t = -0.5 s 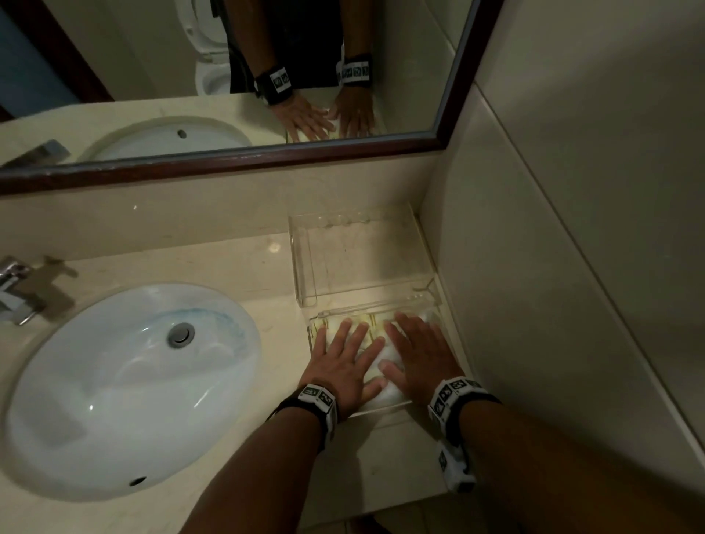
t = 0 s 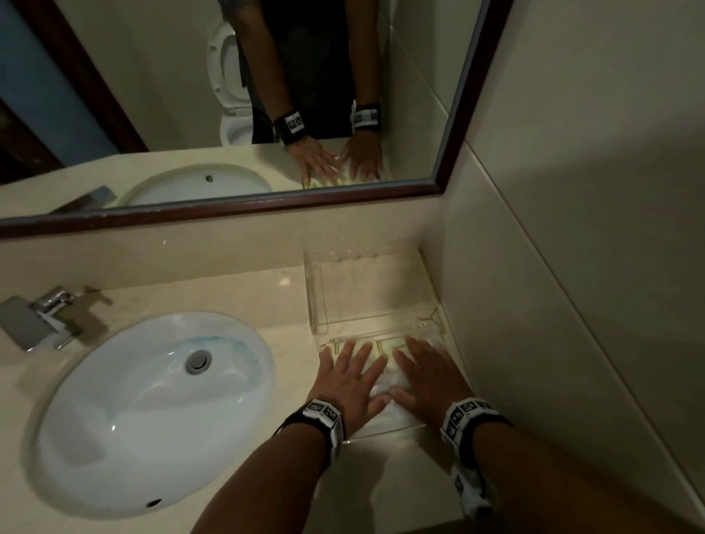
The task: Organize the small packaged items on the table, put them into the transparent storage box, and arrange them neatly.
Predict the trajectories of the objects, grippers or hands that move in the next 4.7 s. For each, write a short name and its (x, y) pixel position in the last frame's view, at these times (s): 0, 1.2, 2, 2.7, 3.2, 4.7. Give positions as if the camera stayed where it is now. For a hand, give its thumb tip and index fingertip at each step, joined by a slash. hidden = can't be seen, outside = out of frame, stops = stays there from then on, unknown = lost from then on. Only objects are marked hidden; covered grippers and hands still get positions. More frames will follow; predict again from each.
clear plastic drawer tray with packets: (383, 382) (385, 385) (380, 378) (376, 366) (376, 358) (376, 342)
left hand: (389, 393)/(384, 354) (363, 452)/(346, 372) (352, 438)/(339, 361) (349, 420)/(339, 350) (349, 410)/(339, 342) (350, 390)/(332, 332)
right hand: (391, 388)/(396, 346) (411, 439)/(411, 370) (413, 428)/(407, 365) (415, 407)/(404, 353) (416, 397)/(404, 348) (416, 378)/(405, 333)

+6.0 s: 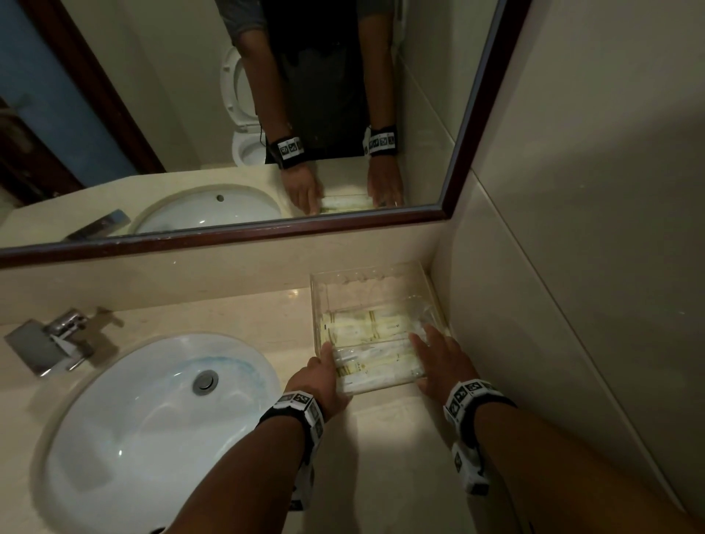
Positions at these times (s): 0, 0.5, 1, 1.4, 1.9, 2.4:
clear plastic drawer tray with packets: (377, 349) (375, 337) (373, 327) (372, 313) stops
left hand: (352, 391)/(327, 339) (343, 381)/(330, 344) (335, 365)/(344, 330) (329, 356)/(342, 323) (326, 344)/(337, 326) (329, 346)/(338, 325)
right hand: (419, 380)/(412, 332) (414, 367)/(410, 328) (410, 357)/(406, 320) (417, 366)/(411, 333) (415, 362)/(407, 328) (410, 368)/(407, 334)

